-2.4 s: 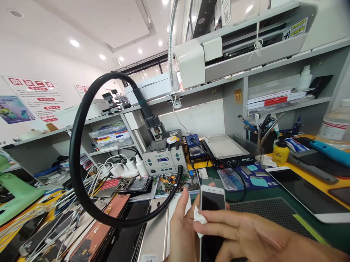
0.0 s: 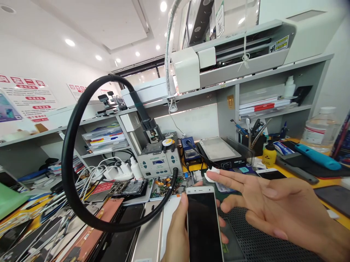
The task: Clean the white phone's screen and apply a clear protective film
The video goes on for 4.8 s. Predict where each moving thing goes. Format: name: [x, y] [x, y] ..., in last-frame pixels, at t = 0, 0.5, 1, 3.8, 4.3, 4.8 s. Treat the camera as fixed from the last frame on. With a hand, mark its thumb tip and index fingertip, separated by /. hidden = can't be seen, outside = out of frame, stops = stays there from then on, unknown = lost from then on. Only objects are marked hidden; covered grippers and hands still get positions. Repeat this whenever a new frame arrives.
white smartphone: [203, 227] [201, 225] [198, 224] [196, 223] [197, 232] [198, 240]
small white cleaning wipe: [212, 175] [212, 178] [209, 189] hidden hidden [193, 206]
left hand: [183, 191]/[215, 199] [182, 186]/[222, 206] [183, 185]/[214, 198] [181, 192]/[200, 205] [188, 198]/[196, 199] [187, 196]/[203, 204]
right hand: [264, 193]/[216, 171] [266, 203]/[219, 176] [265, 215]/[214, 189] unknown

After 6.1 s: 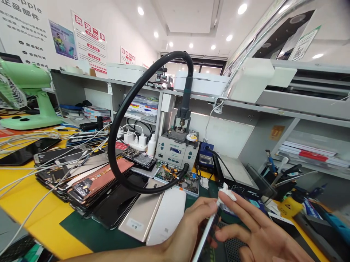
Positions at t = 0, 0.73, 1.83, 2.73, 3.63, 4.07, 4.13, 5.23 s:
white smartphone: [207, 233] [212, 233] [214, 227] [214, 225] [217, 232] [215, 233] [215, 234] [208, 232]
small white cleaning wipe: [227, 193] [233, 190] [234, 188] [236, 190] [241, 205] [236, 209] [236, 209] [232, 213]
left hand: [215, 202]/[223, 209] [223, 210]/[223, 208] [223, 207]/[222, 201] [216, 198]/[220, 195] [211, 192]/[241, 224] [211, 193]/[240, 230] [212, 194]/[240, 229] [205, 191]/[227, 212]
right hand: [274, 258]/[226, 193] [290, 248]/[237, 192] [274, 226]/[241, 190] [267, 218]/[240, 190] [250, 206]/[239, 207] [244, 209]/[231, 202] [244, 211]/[232, 202] [240, 223]/[225, 208]

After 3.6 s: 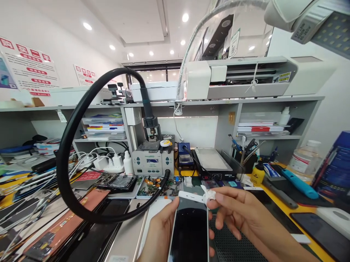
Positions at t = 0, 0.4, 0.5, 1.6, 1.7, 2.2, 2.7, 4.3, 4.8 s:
white smartphone: [190, 231] [190, 233] [190, 233] [188, 233] [186, 232] [183, 228] [179, 220] [174, 215] [175, 211]
small white cleaning wipe: [208, 195] [207, 200] [207, 200] [203, 206] [202, 208] [196, 216] [192, 229] hidden hidden
left hand: [181, 194]/[210, 213] [182, 194]/[212, 218] [183, 195]/[211, 218] [180, 193]/[202, 206] [180, 192]/[200, 201] [177, 190]/[193, 193] [171, 186]/[185, 189] [162, 181]/[184, 189] [160, 182]/[191, 196]
right hand: [214, 194]/[208, 198] [211, 198]/[204, 195] [212, 200]/[204, 194] [211, 212]/[197, 204] [210, 214]/[196, 206] [206, 224]/[191, 215] [202, 235]/[189, 229] unknown

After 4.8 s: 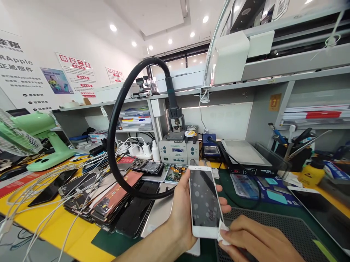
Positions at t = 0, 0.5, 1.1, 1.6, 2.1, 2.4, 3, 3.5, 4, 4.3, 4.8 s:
white smartphone: [205, 199] [207, 197] [207, 202] [209, 206] [215, 209] [218, 210] [230, 225] [243, 241] [245, 242] [246, 244] [245, 246]
small white cleaning wipe: hidden hidden [217, 236] [213, 246] [212, 250] [214, 240] [223, 223] [237, 202] [244, 193] [248, 190] [255, 191]
left hand: [188, 170]/[222, 188] [191, 169]/[218, 180] [191, 175]/[215, 186] [189, 177]/[219, 192] [190, 179]/[224, 194] [193, 180]/[224, 192] [205, 188]/[231, 190] [225, 198]/[250, 207] [235, 204]/[253, 213] [233, 203]/[262, 226] [231, 201]/[272, 239]

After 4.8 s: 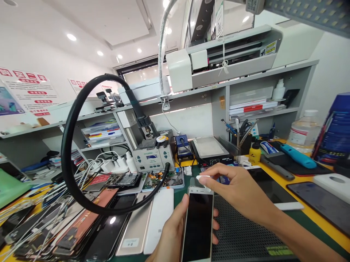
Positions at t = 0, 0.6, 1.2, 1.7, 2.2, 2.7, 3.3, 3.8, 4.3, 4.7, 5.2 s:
white smartphone: [199, 226] [195, 223] [192, 220] [191, 219] [190, 220] [186, 206] [186, 203] [185, 210] [183, 213] [180, 210] [177, 207]
small white cleaning wipe: [202, 178] [206, 177] [208, 180] [206, 182] [204, 187] [203, 193] [203, 192] [201, 197] [199, 203] [197, 213] [199, 228]
left hand: [187, 192]/[219, 213] [180, 188]/[217, 211] [177, 187]/[212, 205] [178, 186]/[206, 194] [176, 186]/[204, 201] [175, 182]/[203, 194] [175, 180]/[198, 182] [173, 181]/[194, 179] [169, 181]/[192, 182] [164, 180]/[188, 181] [163, 178]/[189, 182]
right hand: [201, 176]/[201, 182] [205, 173]/[203, 180] [203, 174]/[211, 184] [201, 178]/[212, 187] [199, 181]/[209, 191] [196, 186]/[208, 197] [192, 188]/[207, 196] [195, 192]/[207, 202] [192, 198]/[206, 206] [191, 209]/[205, 218] [192, 227]/[208, 233]

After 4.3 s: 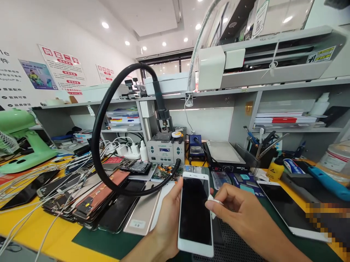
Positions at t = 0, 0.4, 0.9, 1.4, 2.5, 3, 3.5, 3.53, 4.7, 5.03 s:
white smartphone: [195, 210] [192, 206] [189, 203] [189, 203] [186, 199] stops
small white cleaning wipe: [213, 205] [210, 214] [209, 229] [211, 240] [203, 233] [208, 231] [209, 232] [210, 232] [197, 231] [191, 231]
left hand: [184, 176]/[208, 183] [179, 174]/[203, 181] [179, 172]/[204, 182] [179, 172]/[202, 182] [176, 172]/[196, 179] [173, 172]/[195, 179] stops
right hand: [207, 198]/[219, 210] [204, 209]/[217, 222] [203, 226]/[218, 236] [210, 241]/[217, 245] [210, 233]/[207, 240] [214, 230]/[207, 233] unknown

